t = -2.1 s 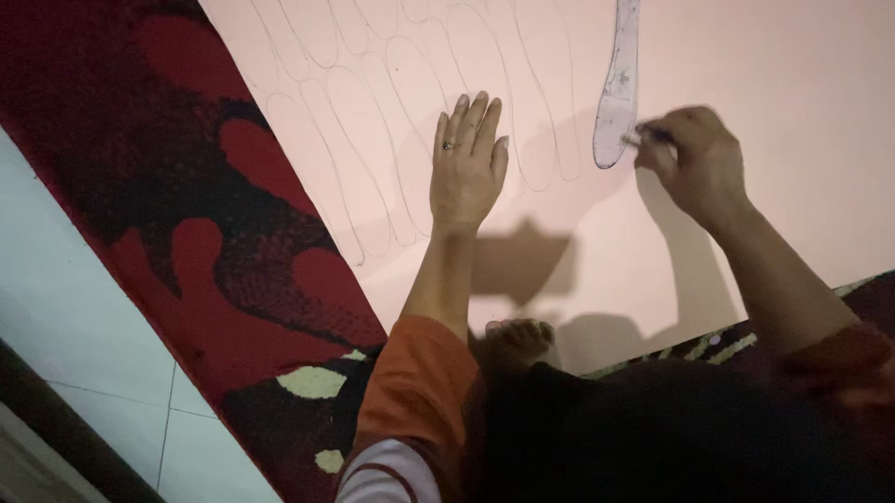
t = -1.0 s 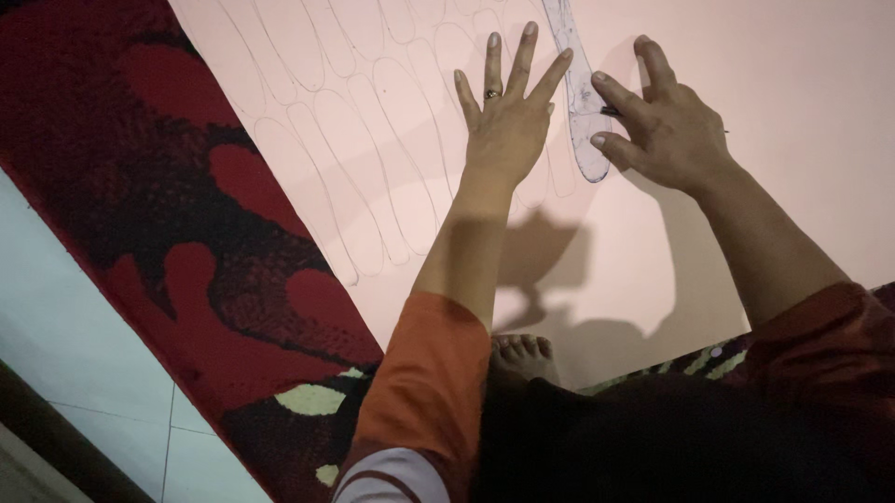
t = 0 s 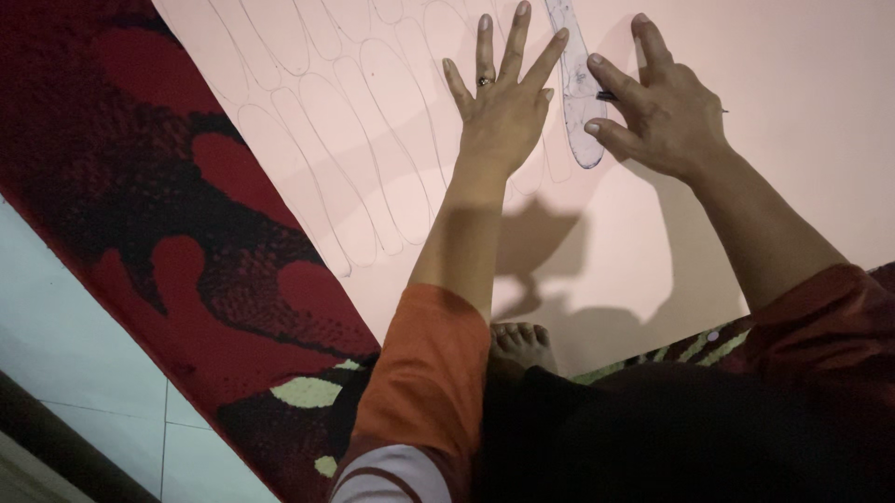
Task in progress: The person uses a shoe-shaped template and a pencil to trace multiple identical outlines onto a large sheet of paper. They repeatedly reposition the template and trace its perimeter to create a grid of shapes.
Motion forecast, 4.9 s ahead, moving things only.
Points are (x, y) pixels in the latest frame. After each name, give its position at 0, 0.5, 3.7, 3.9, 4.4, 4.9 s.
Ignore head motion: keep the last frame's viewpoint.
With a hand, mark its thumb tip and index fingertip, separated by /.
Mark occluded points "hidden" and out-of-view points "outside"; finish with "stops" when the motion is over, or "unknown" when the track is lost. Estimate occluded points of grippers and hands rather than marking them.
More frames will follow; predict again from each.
pale purple shoe-shaped template: (575, 70) (562, 101) (608, 12) (610, 22) (602, 26) (572, 21)
black pencil: (660, 103) (638, 136) outside (692, 66) (648, 143) (664, 58)
left hand: (545, 94)/(564, 32) (531, 129)/(548, 74) (586, 71)/outside (600, 89)/outside (598, 98)/outside (541, 52)/outside
right hand: (590, 134)/(595, 60) (570, 163)/(577, 94) outside (673, 62)/(689, 66) (632, 146)/(643, 134) (663, 34)/(657, 45)

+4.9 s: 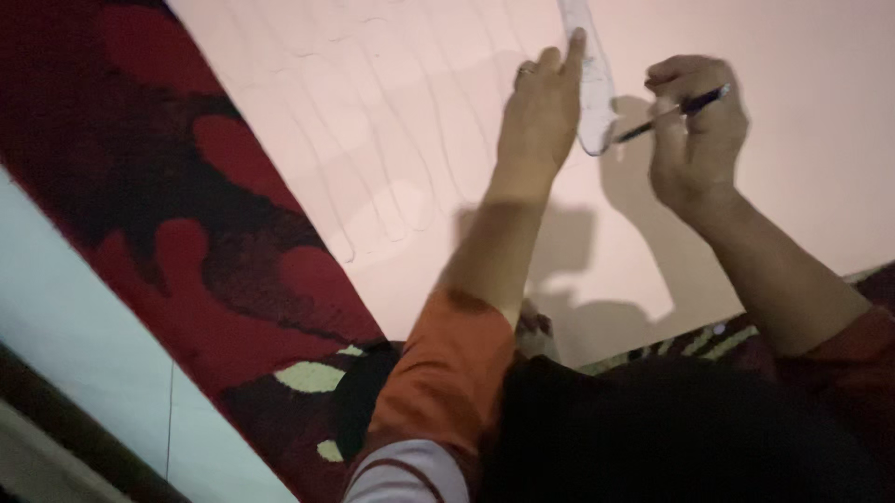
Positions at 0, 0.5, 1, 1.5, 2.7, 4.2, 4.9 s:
pale purple shoe-shaped template: (589, 56) (591, 56) (576, 63) (386, 53) (209, 131) (213, 143) (215, 137)
black pencil: (671, 115) (648, 6) (608, 40) (479, 63) (502, 196) (595, 171) (557, 208)
left hand: (560, 88)/(573, 30) (585, 121)/(576, 33) (584, 128)/(552, 28) (416, 81)/(343, 43) (273, 147)/(203, 118) (266, 154)/(202, 131) (272, 148)/(205, 121)
right hand: (671, 94)/(666, 104) (622, 25)/(639, 10) (572, 76)/(592, 61) (457, 74)/(455, 59) (484, 193)/(448, 146) (556, 162)/(566, 157) (517, 195)/(511, 188)

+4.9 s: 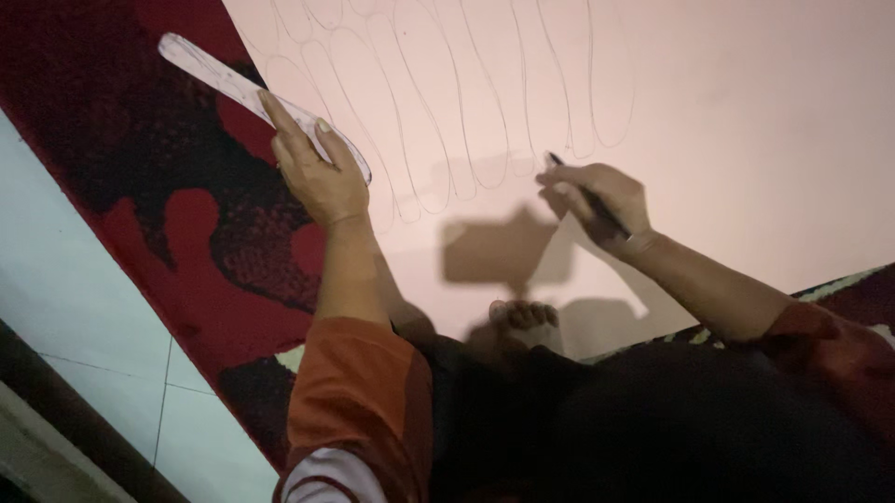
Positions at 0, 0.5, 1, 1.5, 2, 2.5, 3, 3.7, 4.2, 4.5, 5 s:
pale purple shoe-shaped template: (268, 109) (277, 105) (308, 40) (646, 4) outside (696, 16) (693, 35) outside stops
black pencil: (590, 197) (632, 93) (754, 24) (766, 6) (656, 19) (716, 31) (744, 9) outside outside outside outside
left hand: (319, 125)/(261, 93) (325, 121)/(265, 87) (380, 84)/(329, 44) (577, 34)/outside (562, 83)/(539, 6) (537, 132)/(502, 65) (528, 155)/(487, 101) outside outside (487, 9)/outside outside
right hand: (552, 183)/(546, 176) (607, 76)/(604, 59) outside outside (627, 40)/(645, 4) (681, 38)/outside (713, 10)/outside outside outside outside outside

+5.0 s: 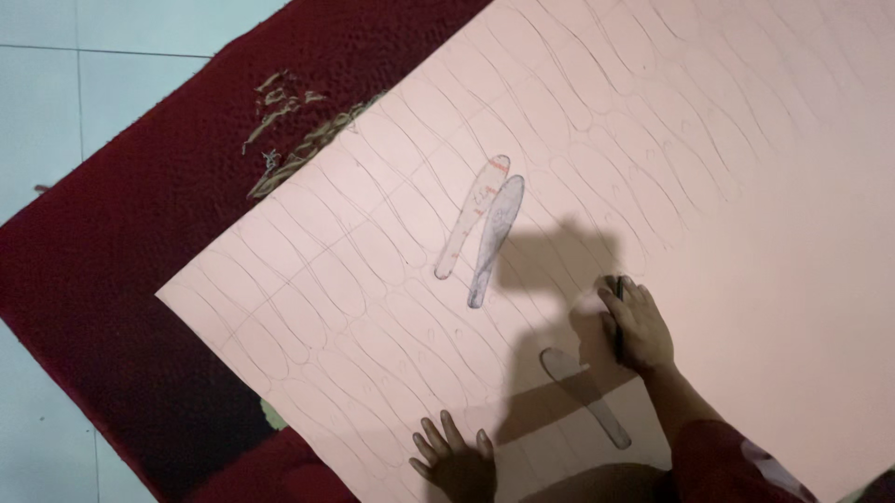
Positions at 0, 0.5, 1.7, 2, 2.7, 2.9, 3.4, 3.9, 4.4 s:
black pencil: (618, 319) (627, 312) (626, 324) (628, 324) (625, 321) (633, 344) (613, 393) (611, 394) (606, 391)
left hand: (482, 425)/(439, 407) (487, 419)/(447, 401) (484, 424)/(447, 406) (487, 426)/(450, 407) (482, 421)/(447, 406) (502, 412)/(462, 415) (577, 418)/(516, 420) (603, 420)/(517, 416) (602, 421)/(518, 413)
right hand: (603, 314)/(601, 286) (609, 310)/(607, 283) (602, 318)/(602, 290) (608, 321)/(604, 294) (606, 324)/(599, 295) (613, 346)/(603, 315) (598, 413)/(579, 398) (587, 415)/(564, 395) (585, 413)/(560, 391)

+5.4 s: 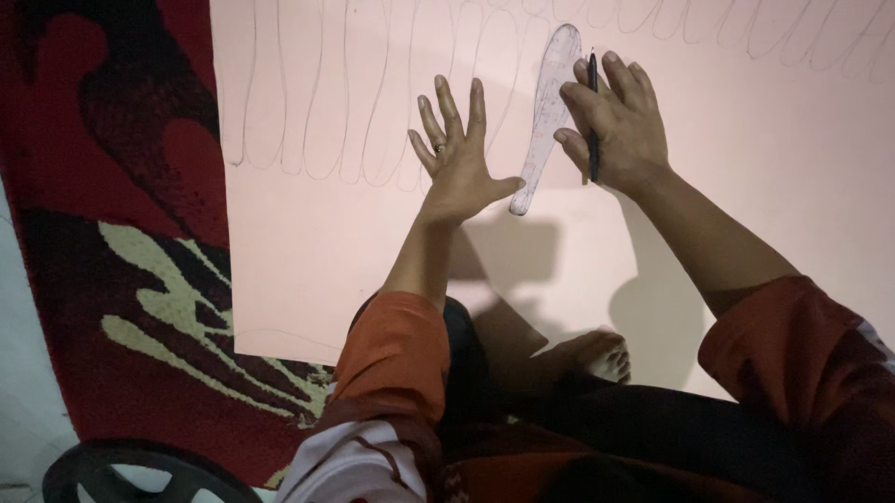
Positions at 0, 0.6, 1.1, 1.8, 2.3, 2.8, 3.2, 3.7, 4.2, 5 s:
pale purple shoe-shaped template: (547, 117) (549, 95) (559, 98) (559, 105) (552, 107) (558, 120) (556, 124) stops
black pencil: (593, 116) (594, 113) (551, 141) (534, 177) (575, 43) (581, 119) (586, 170) (564, 228) (563, 239) (628, 189)
left hand: (521, 190)/(476, 79) (537, 139)/(552, 97) (577, 171)/(576, 123) (576, 179)/(572, 134) (558, 158)/(555, 114) (523, 145)/(553, 77) (531, 177)/(561, 78) (540, 177)/(566, 73) (543, 176)/(569, 73) (556, 168)/(550, 86)
right hand: (539, 127)/(551, 68) (549, 116)/(555, 62) (530, 167)/(535, 143) (523, 204)/(529, 181) (565, 45)/(574, 45) unknown

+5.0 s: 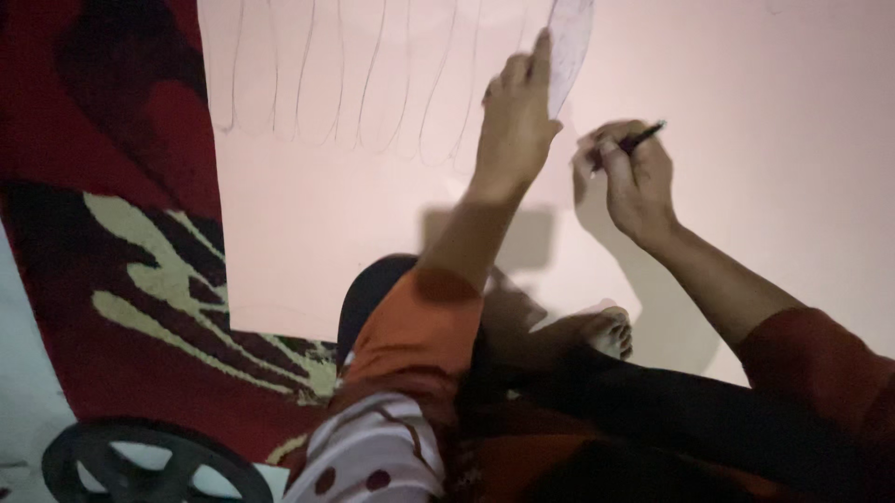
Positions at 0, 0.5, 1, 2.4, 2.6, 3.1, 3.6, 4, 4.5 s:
pale purple shoe-shaped template: (557, 84) (592, 127) (590, 80) (576, 87) stops
black pencil: (628, 144) (606, 169) (678, 79) (625, 91) (624, 90) stops
left hand: (553, 126)/(546, 32) (572, 156)/(575, 124) (534, 106)/(496, 43) (542, 176)/(514, 61) (543, 175)/(514, 60) (544, 176)/(512, 61) (542, 174)/(513, 60) (542, 172)/(511, 58) (542, 170)/(523, 62)
right hand: (608, 146)/(602, 142) (597, 162)/(605, 138) (618, 114)/(647, 88) (575, 122)/(592, 37) (577, 121)/(594, 37) (580, 119)/(594, 37) (576, 118)/(592, 33) (576, 118)/(592, 35) (572, 115)/(587, 29)

